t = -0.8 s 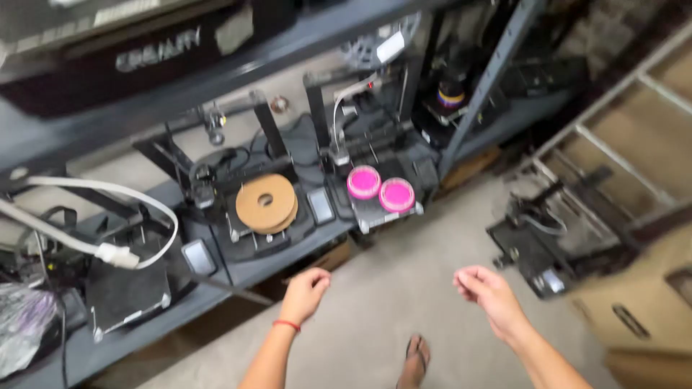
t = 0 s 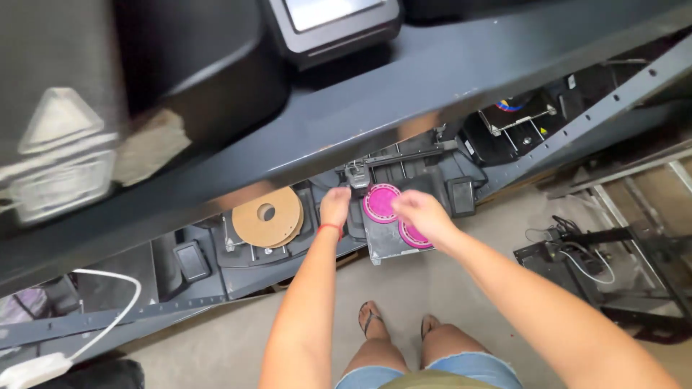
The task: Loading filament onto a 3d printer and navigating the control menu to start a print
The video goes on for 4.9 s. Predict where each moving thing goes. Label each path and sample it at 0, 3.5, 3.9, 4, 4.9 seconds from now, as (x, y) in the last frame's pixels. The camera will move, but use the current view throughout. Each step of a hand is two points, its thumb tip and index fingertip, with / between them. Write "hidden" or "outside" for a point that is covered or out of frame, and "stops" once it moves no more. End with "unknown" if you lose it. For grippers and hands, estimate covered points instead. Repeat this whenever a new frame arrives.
black plastic spool with pale filament: hidden (437, 126) (423, 87) stops
left hand: (349, 190)/(348, 192) (389, 96)/(391, 108) (384, 75)/(383, 67) (387, 76)/(387, 66) (411, 77)/(408, 74)
right hand: (394, 208)/(393, 208) (454, 67)/(463, 68) (504, 24)/(503, 26) (504, 34)/(501, 36) (445, 114)/(447, 112)

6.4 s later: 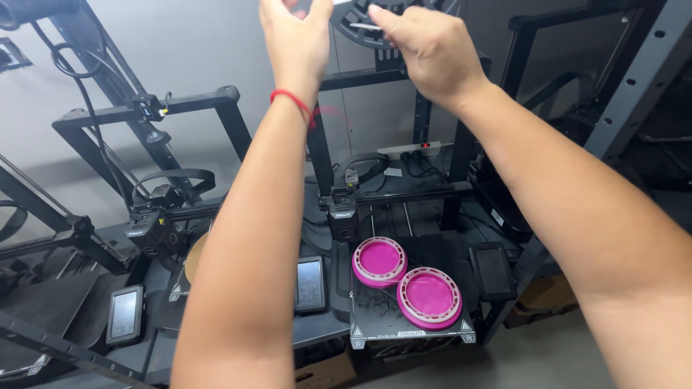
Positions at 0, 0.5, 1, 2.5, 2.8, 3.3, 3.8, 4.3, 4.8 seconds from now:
black plastic spool with pale filament: (378, 19) (355, 24) (397, 10) outside outside hidden (157, 181) outside hidden
left hand: outside (342, 13)/(331, 21) outside outside outside unknown
right hand: (397, 27)/(372, 10) (387, 27)/(379, 33) outside outside outside unknown

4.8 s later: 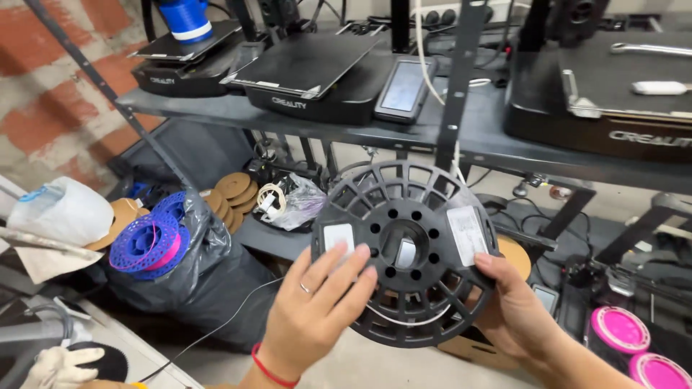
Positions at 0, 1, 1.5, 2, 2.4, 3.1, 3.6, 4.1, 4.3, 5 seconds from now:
black plastic spool with pale filament: (404, 253) (300, 58) (300, 58) (300, 58) (300, 58) hidden hidden hidden hidden hidden
blue perforated spool with pink filament: (148, 245) (148, 245) (141, 249) (102, 204) (260, 191) outside outside outside outside outside
left hand: (361, 292)/(371, 275) (259, 85)/(236, 53) (165, 251)/(152, 250) (129, 226)/(106, 211) (257, 250)/(262, 229) outside outside outside outside outside
right hand: (475, 258)/(447, 247) (390, 236)/(379, 240) (311, 218)/(307, 222) (321, 242)/(318, 244) (411, 326)/(421, 277) outside outside outside outside outside

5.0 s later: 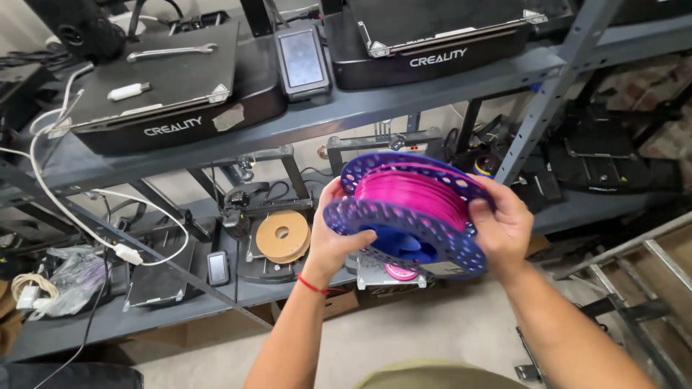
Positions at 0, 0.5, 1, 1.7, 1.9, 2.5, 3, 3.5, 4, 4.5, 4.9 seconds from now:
blue perforated spool with pink filament: (409, 216) (371, 198) (363, 200) (386, 201) (378, 160) (387, 152) (375, 148) (376, 132) (375, 136) (375, 146) (375, 146)
left hand: (380, 239)/(344, 175) (347, 216)/(313, 180) (356, 223)/(370, 219) (364, 211)/(334, 187) (363, 168)/(337, 146) (375, 152)/(352, 126) (351, 129)/(337, 118) (362, 118)/(342, 101) (365, 141)/(348, 121) (387, 147)/(386, 139) (382, 156)/(386, 151)
right hand: (476, 199)/(471, 179) (469, 198)/(455, 194) (400, 258)/(414, 217) (434, 199)/(432, 191) (457, 194)/(444, 194) (432, 167)/(429, 166) (415, 147)/(411, 146) (409, 132)/(409, 128) (398, 131)/(397, 128) (395, 131)/(394, 134) (394, 145)/(398, 145)

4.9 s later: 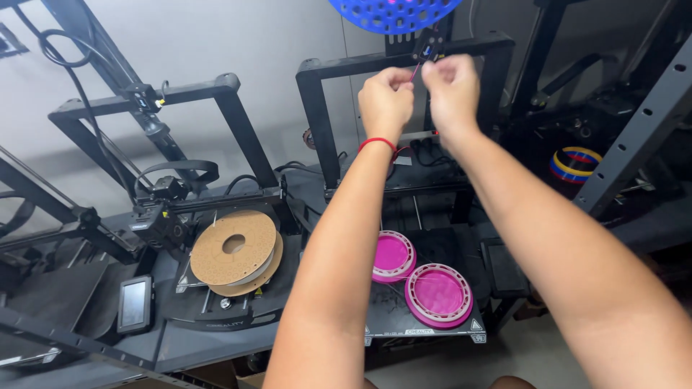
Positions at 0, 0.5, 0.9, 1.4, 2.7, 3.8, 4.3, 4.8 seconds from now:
left hand: (405, 87)/(412, 78) (345, 195)/(343, 186) (340, 184)/(335, 191) (339, 186)/(335, 195) (336, 187)/(333, 196) (346, 223)/(339, 215) (369, 229)/(363, 218) (367, 231)/(361, 221)
right hand: (427, 65)/(434, 65) (357, 180)/(357, 175) (350, 182)/(348, 181) (346, 183)/(347, 183) (346, 188)/(350, 190) (517, 282)/(513, 261) (521, 304)/(519, 278) (517, 307)/(512, 280)

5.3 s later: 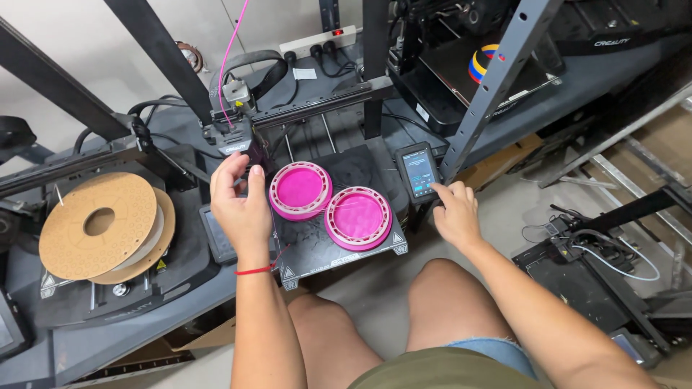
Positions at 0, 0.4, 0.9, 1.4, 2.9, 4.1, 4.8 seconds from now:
left hand: (255, 167)/(246, 157) (256, 167)/(246, 157) (247, 169)/(238, 160) (207, 190)/(205, 181) (246, 199)/(251, 186) (315, 199)/(310, 195) (332, 203)/(334, 202)
right hand: (442, 208)/(433, 189) (433, 215)/(422, 194) (439, 199)/(428, 176) (420, 187)/(417, 173) (394, 192)/(390, 181) (342, 190)/(332, 198) (343, 198)/(334, 201)

